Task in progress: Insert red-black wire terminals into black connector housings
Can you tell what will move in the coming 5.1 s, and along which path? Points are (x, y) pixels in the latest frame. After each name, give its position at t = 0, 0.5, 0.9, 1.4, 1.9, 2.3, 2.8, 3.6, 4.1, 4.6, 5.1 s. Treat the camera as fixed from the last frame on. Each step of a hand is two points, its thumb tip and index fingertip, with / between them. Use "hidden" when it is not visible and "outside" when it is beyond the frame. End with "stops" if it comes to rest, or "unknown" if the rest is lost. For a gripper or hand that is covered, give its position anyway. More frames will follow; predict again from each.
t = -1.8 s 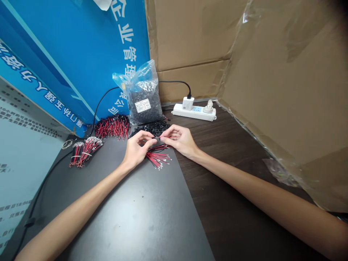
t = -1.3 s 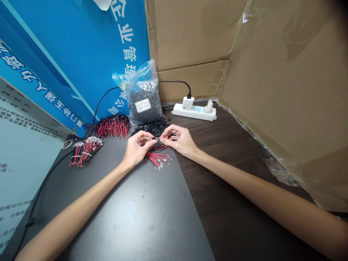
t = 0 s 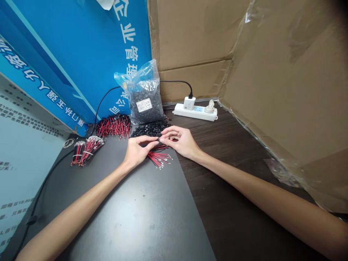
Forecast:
small black connector housing: (158, 139) (157, 140) (142, 131) (143, 131) (144, 133) (143, 133) (150, 133) (156, 136) (157, 136) (159, 138) (160, 139)
short red wire: (162, 138) (161, 139) (151, 130) (152, 131) (154, 132) (153, 132) (158, 130) (163, 131) (164, 132) (165, 134) (166, 134)
short black wire: hidden hidden hidden (158, 149) (157, 149) (162, 139) (163, 134) stops
left hand: (158, 142)/(158, 140) (159, 143)/(158, 141) (145, 134)/(142, 132) (145, 133)/(142, 131) (147, 135)/(144, 132) (146, 134)/(143, 131) (152, 136)/(150, 133) (156, 138)/(156, 137) (156, 138)/(156, 137) (160, 141)/(160, 140) (161, 141)/(160, 141)
right hand: (159, 141)/(162, 135) (158, 142)/(160, 137) (161, 138)/(161, 136) (157, 147)/(157, 149) (157, 148)/(158, 150) (159, 138)/(161, 141) (164, 129)/(171, 129) (163, 135)/(168, 128) (163, 135)/(172, 118) (162, 136)/(169, 121) (162, 136)/(169, 122)

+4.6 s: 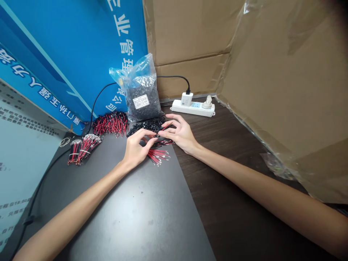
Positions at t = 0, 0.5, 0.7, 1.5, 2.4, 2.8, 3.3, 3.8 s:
right hand: (159, 133)/(167, 117) (159, 133)/(166, 119) (159, 133)/(166, 119) (159, 133)/(163, 120) (158, 134)/(160, 122) (158, 136)/(158, 124) stops

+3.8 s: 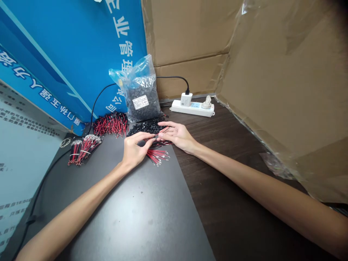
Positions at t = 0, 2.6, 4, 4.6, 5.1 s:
small black connector housing: (156, 136) (151, 135) (111, 116) hidden hidden
short red wire: (164, 131) (160, 131) (116, 123) hidden hidden
short black wire: (163, 133) (160, 133) (115, 124) hidden hidden
right hand: (157, 135)/(157, 125) (159, 131)/(159, 128) (163, 140)/(157, 139) (161, 147)/(155, 145) (160, 145)/(154, 143)

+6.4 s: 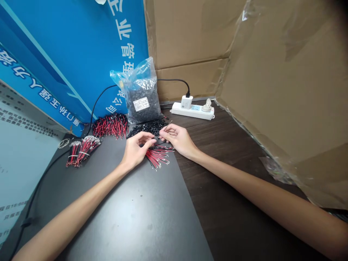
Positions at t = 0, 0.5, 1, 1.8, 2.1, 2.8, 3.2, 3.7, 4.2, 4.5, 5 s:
small black connector housing: (155, 138) (154, 136) (155, 136) (155, 137) (155, 137) (155, 138) (155, 138) (155, 139) (155, 141) (153, 137) (140, 130)
short red wire: (161, 136) (159, 137) (160, 135) (160, 135) (160, 136) (159, 137) (160, 137) (159, 138) (159, 140) (159, 138) (147, 129)
left hand: (156, 141)/(154, 139) (151, 139)/(156, 135) (153, 139)/(155, 138) (153, 139)/(156, 138) (154, 140)/(156, 138) (155, 141)/(155, 138) (155, 141)/(156, 139) (154, 142)/(155, 139) (155, 143)/(155, 142) (153, 140)/(152, 137) (141, 133)/(138, 130)
right hand: (158, 133)/(161, 134) (157, 138)/(161, 136) (158, 138)/(161, 133) (157, 138)/(160, 135) (157, 138)/(160, 136) (157, 139)/(160, 135) (157, 139)/(158, 135) (157, 140)/(157, 142) (156, 142)/(156, 145) (156, 140)/(155, 141) (160, 146)/(155, 140)

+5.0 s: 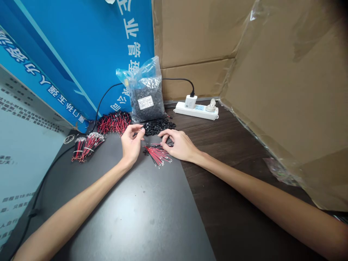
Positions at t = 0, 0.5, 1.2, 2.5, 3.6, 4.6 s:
small black connector housing: (144, 128) (138, 127) (154, 136) (157, 136) (157, 137) (146, 134)
short red wire: (151, 127) (144, 125) (160, 135) (163, 136) (163, 136) (154, 134)
short black wire: (160, 145) (162, 135) (162, 135) (161, 136) (162, 137) (154, 132)
left hand: (145, 130)/(142, 128) (138, 130)/(136, 128) (156, 139)/(153, 136) (159, 140)/(154, 136) (160, 141)/(155, 138) (146, 135)/(144, 133)
right hand: (163, 144)/(158, 138) (166, 132)/(160, 137) (161, 135)/(164, 132) (162, 137)/(162, 136) (160, 138)/(160, 138) (161, 135)/(162, 133)

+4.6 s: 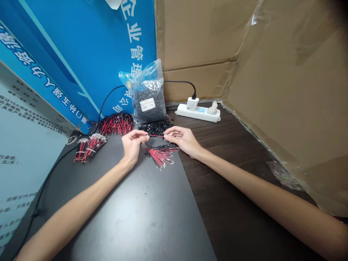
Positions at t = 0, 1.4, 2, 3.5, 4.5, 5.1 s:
small black connector housing: (148, 136) (133, 126) (118, 116) hidden hidden hidden
short red wire: (157, 136) (142, 127) (123, 125) hidden hidden hidden
short black wire: (157, 134) (142, 125) (124, 124) hidden hidden hidden
left hand: (148, 137)/(146, 135) (132, 128)/(131, 125) (116, 119)/(119, 115) (112, 137)/(111, 140) (119, 131)/(110, 134) (117, 126)/(115, 130)
right hand: (163, 137)/(164, 135) (166, 132)/(168, 136) (168, 129)/(166, 139) (166, 132)/(165, 140) stops

